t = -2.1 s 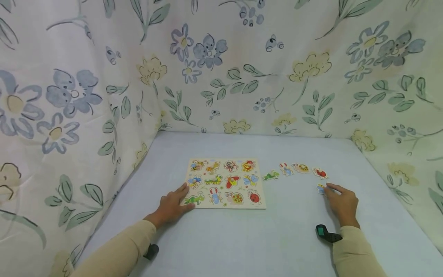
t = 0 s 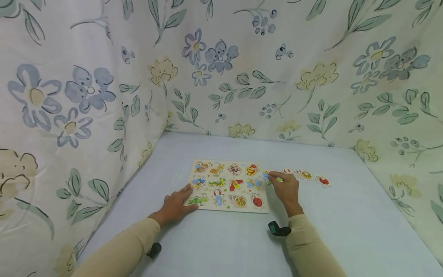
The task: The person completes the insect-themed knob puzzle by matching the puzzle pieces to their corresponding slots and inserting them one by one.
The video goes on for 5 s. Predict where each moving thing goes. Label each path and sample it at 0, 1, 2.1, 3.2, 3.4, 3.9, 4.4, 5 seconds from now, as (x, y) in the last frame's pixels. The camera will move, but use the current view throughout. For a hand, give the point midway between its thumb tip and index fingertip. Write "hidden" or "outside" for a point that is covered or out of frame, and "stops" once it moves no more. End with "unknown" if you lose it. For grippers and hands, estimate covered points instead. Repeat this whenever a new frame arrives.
blue dragonfly puzzle piece: (267, 177) (251, 181) (251, 183) stops
green grasshopper puzzle piece: (275, 180) (275, 180) (275, 180) (275, 180) (275, 180) (271, 177) (267, 168) (249, 170)
right hand: (270, 175) (255, 180) (253, 184) (273, 178) (275, 178) (276, 176) (275, 168) (256, 170)

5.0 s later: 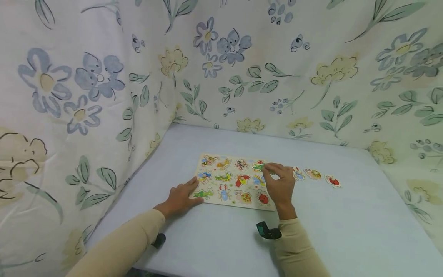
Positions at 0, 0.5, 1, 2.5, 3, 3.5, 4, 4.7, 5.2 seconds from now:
green grasshopper puzzle piece: (260, 167) (242, 171) (225, 175) (198, 189) (197, 194) (197, 194) (197, 194) (198, 194) (203, 194)
right hand: (265, 168) (246, 172) (230, 174) (200, 187) (199, 191) (198, 192) (199, 193) (201, 189) (219, 177)

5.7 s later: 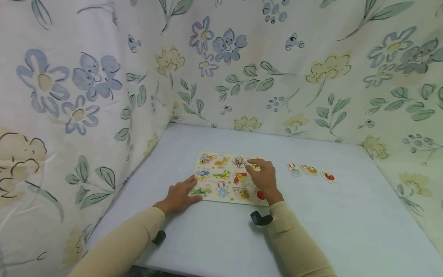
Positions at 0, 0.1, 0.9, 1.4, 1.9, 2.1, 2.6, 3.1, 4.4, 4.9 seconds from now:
blue stag beetle puzzle piece: (294, 170) (294, 170) (294, 170) (294, 170) (292, 168) (292, 168) (293, 165) (289, 165) (254, 166) (237, 167)
right hand: (247, 164) (252, 162) (282, 160) (295, 164) (295, 169) (296, 169) (296, 165) (292, 165) (255, 169) (238, 170)

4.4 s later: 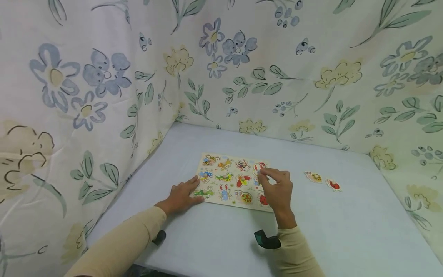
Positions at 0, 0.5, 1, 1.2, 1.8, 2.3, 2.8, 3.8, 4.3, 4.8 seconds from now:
blue stag beetle puzzle piece: (260, 171) (243, 170) (231, 175) (227, 176) (222, 184) (224, 188) (224, 191) stops
right hand: (260, 173) (243, 174) (229, 177) (225, 178) (220, 183) (222, 187) (222, 191) (224, 188) (249, 173) (280, 166)

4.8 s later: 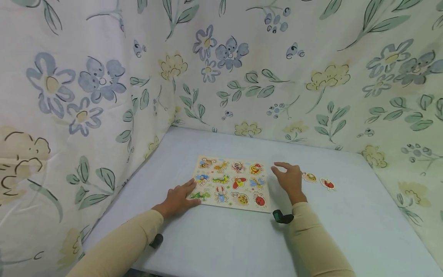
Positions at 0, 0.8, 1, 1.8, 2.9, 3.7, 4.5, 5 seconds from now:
yellow snail puzzle piece: (309, 177) (309, 177) (309, 177) (306, 176) (311, 172) (302, 170) (281, 175) (258, 179)
right hand: (275, 167) (311, 170) (313, 173) (313, 178) (319, 170) (310, 170) (289, 175) (263, 178)

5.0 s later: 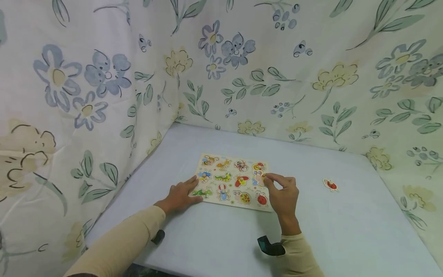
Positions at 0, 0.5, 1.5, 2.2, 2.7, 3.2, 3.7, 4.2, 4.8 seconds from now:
yellow snail puzzle piece: (262, 178) (245, 183) (240, 194) (240, 197) stops
right hand: (267, 177) (250, 183) (243, 192) (242, 196) (246, 191) (262, 185) (296, 176) (322, 175) (340, 176)

